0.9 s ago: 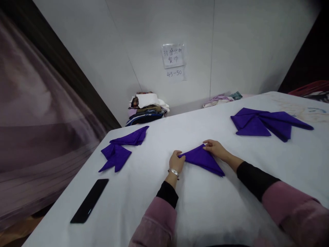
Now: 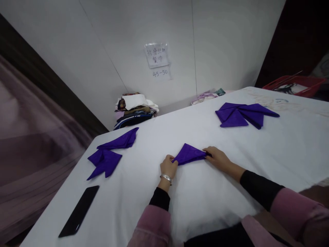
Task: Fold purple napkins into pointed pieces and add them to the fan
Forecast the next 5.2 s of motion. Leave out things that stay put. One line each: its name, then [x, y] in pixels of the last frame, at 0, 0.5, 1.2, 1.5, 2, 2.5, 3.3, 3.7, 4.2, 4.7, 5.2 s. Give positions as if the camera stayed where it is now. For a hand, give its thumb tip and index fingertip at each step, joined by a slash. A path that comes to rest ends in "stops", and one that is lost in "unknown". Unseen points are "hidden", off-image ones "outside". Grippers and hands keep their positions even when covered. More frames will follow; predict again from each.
right hand: [207, 156]/[202, 152] [207, 156]/[204, 154] [207, 155]/[204, 154] [207, 153]/[205, 154] [210, 155]/[207, 154] [209, 153]/[209, 155] [202, 154]/[196, 150] [202, 153]/[197, 151] [206, 155]/[201, 151] [206, 152]/[203, 153] [207, 152]/[205, 153]

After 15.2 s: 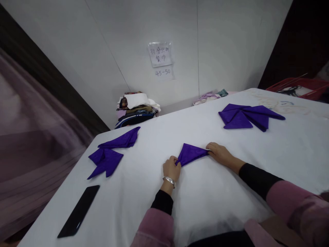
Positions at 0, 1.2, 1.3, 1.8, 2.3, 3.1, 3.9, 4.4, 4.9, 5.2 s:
right hand: [210, 152]/[206, 151] [208, 152]/[207, 152] [209, 152]/[208, 152] [211, 153]/[208, 152] [211, 153]/[207, 151] [207, 152]/[205, 153] [213, 154]/[207, 155] [208, 152]/[211, 156] [211, 152]/[210, 153] [213, 151]/[210, 152]

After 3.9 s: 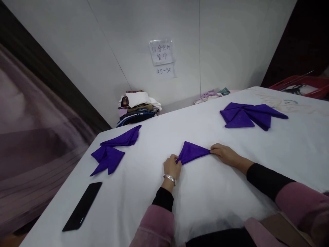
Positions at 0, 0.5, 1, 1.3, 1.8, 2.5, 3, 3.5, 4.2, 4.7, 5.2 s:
left hand: [178, 161]/[178, 159] [178, 162]/[178, 159] [178, 162]/[180, 162] [182, 157]/[180, 161] [181, 157]/[178, 160] [182, 157]/[178, 161] [182, 157]/[179, 161] [187, 159]/[194, 153] [208, 154]/[206, 147] [206, 151]/[206, 148] [204, 154]/[204, 147]
right hand: [214, 153]/[208, 154] [209, 151]/[212, 155] [212, 150]/[211, 152] [214, 150]/[211, 151] [181, 165]/[179, 152] [215, 152]/[210, 146] [211, 151]/[208, 152] stops

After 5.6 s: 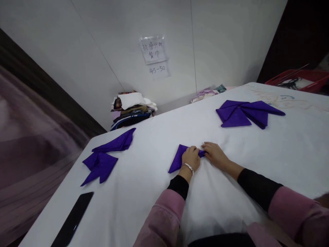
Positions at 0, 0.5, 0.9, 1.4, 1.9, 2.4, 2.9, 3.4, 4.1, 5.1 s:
left hand: [198, 156]/[200, 151] [196, 155]/[198, 152] [197, 156]/[198, 151] [193, 153]/[196, 152] [194, 154]/[197, 154] [193, 158]/[198, 155] [192, 160]/[198, 154] [193, 160]/[198, 155] [195, 158]/[198, 152] [196, 158]/[200, 154]
right hand: [206, 153]/[201, 152] [205, 154]/[201, 150] [204, 152]/[201, 152] [204, 151]/[203, 154] [204, 151]/[202, 153] [205, 151]/[203, 152] [212, 148]/[208, 148] [202, 162]/[199, 149] [206, 152]/[202, 152] [207, 151]/[207, 152]

